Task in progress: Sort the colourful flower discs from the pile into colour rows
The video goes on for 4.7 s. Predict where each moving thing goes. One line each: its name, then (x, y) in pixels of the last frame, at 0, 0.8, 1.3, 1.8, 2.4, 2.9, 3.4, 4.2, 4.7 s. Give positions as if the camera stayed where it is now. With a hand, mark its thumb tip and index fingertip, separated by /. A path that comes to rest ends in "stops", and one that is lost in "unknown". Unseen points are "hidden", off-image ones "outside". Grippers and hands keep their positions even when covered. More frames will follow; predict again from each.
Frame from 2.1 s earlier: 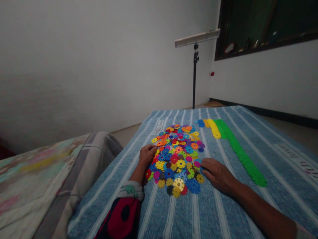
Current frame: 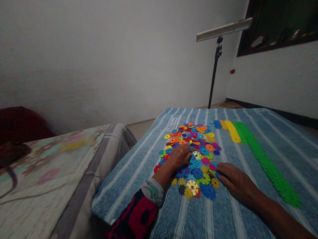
yellow flower disc: hidden hidden hidden hidden hidden hidden hidden (210, 164) (218, 154)
left hand: (191, 154)/(190, 156) (197, 193)/(200, 169) (192, 155)/(194, 150) (182, 141)/(185, 142) (176, 159)/(174, 157) (176, 162)/(176, 159) (174, 154)/(171, 156) (209, 168)/(206, 171) (201, 156)/(201, 160)
right hand: (220, 176)/(213, 171) (219, 175)/(212, 170) (219, 175)/(212, 170) (220, 174)/(212, 170) (219, 174)/(212, 170) (218, 173)/(212, 170) (220, 175)/(212, 170) (216, 165)/(210, 164) (224, 155)/(218, 157)

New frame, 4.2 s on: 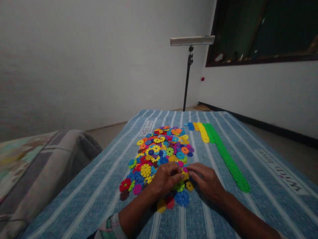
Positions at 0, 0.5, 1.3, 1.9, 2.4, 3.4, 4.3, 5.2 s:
yellow flower disc: (183, 174) (191, 161) (206, 139) (207, 140) (206, 143) (206, 143) hidden hidden
yellow flower disc: hidden hidden hidden hidden hidden (155, 160) (208, 140) (207, 142)
left hand: (183, 176)/(180, 180) (175, 165)/(176, 169) (144, 150)/(145, 153) (142, 151)/(144, 154) (147, 156)/(145, 161) (159, 156)/(155, 159) (146, 178)/(142, 174) (145, 177)/(144, 175)
right hand: (189, 172)/(184, 171) (196, 159)/(192, 162) (210, 137)/(207, 139) (209, 140)/(206, 138) (185, 147)/(184, 149) (168, 157)/(167, 158) (211, 139)/(208, 140) (210, 138)/(208, 140)

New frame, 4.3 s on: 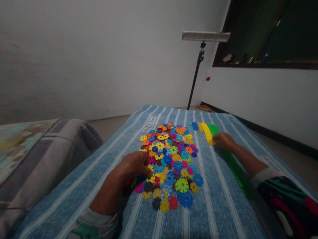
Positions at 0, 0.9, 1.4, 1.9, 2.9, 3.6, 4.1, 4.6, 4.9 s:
yellow flower disc: hidden hidden (149, 167) (155, 161) (212, 141) (211, 145) stops
left hand: (149, 175)/(145, 170) (147, 173)/(146, 171) (148, 173)/(148, 167) (154, 163)/(149, 165) (150, 147)/(150, 150) (149, 150)/(149, 150) (151, 150)/(152, 150) (153, 153)/(153, 152) (153, 155)/(153, 155)
right hand: (215, 140)/(212, 141) (215, 139)/(212, 141) (192, 149)/(192, 154) (178, 155)/(180, 161) (214, 140)/(211, 143) (211, 142)/(209, 141) (190, 152)/(190, 156) (185, 156)/(186, 161) (184, 156)/(185, 162)

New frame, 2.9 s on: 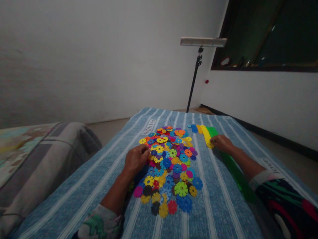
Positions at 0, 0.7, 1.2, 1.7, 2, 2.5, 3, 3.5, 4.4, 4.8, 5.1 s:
yellow flower disc: hidden hidden hidden hidden (154, 153) (164, 151) (172, 154) (205, 144) (212, 150) stops
left hand: (149, 150)/(149, 154) (148, 153)/(149, 153) (150, 153)/(151, 153) (153, 156)/(152, 156) (152, 158)/(152, 159) (161, 151)/(159, 155) (169, 155)/(166, 159) (160, 152)/(161, 152) (154, 152)/(155, 154) (165, 157)/(161, 155) (163, 157)/(161, 156)
right hand: (213, 143)/(211, 146) (210, 144)/(208, 143) (189, 155)/(189, 159) (184, 159)/(185, 164) (184, 159)/(184, 165) (176, 153)/(172, 152) (175, 156)/(174, 157) (208, 144)/(206, 146) (210, 145)/(208, 146) (190, 154)/(190, 158) (185, 155)/(183, 159)

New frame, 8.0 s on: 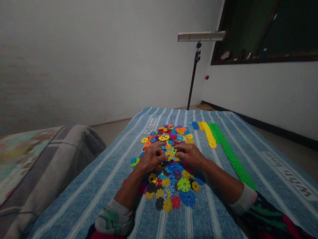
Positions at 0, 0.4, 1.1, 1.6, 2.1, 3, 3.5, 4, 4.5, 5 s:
yellow flower disc: (169, 155) (186, 147) (213, 145) (213, 146) (213, 148) (213, 148) (213, 148) hidden hidden hidden
yellow flower disc: (153, 178) (153, 178) (153, 178) (153, 178) (153, 178) (151, 180) (182, 148) (214, 145) (211, 141) (209, 144)
left hand: (166, 157)/(163, 161) (169, 157)/(167, 158) (158, 152)/(158, 153) (152, 153)/(154, 153) (154, 170)/(155, 168) (150, 152)/(152, 153) stops
right hand: (177, 154)/(173, 153) (190, 146)/(188, 149) (217, 143)/(213, 145) (209, 145)/(207, 145) (196, 155)/(194, 159) (152, 183)/(154, 180) (184, 150)/(182, 152) (215, 141)/(213, 144) (211, 143)/(209, 140) (209, 144)/(206, 141)

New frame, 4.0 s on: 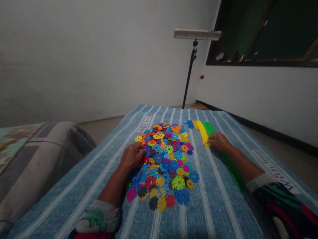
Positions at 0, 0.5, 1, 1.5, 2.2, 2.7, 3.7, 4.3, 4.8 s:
yellow flower disc: hidden hidden hidden hidden (180, 156) (179, 156) (182, 155) (210, 140) (209, 146)
left hand: (144, 150)/(145, 152) (144, 150)/(144, 152) (144, 151)/(145, 153) (146, 151)/(146, 153) (148, 151)/(149, 154) (151, 152)/(150, 157) (153, 152)/(150, 158) (151, 152)/(150, 157) (150, 152)/(149, 157)
right hand: (209, 140)/(207, 143) (205, 142)/(203, 139) (203, 143)/(201, 140) (179, 162)/(178, 161) (180, 163)/(183, 167) (184, 167)/(181, 166) (180, 162)/(179, 161) (210, 141)/(209, 143) (211, 144)/(209, 144)

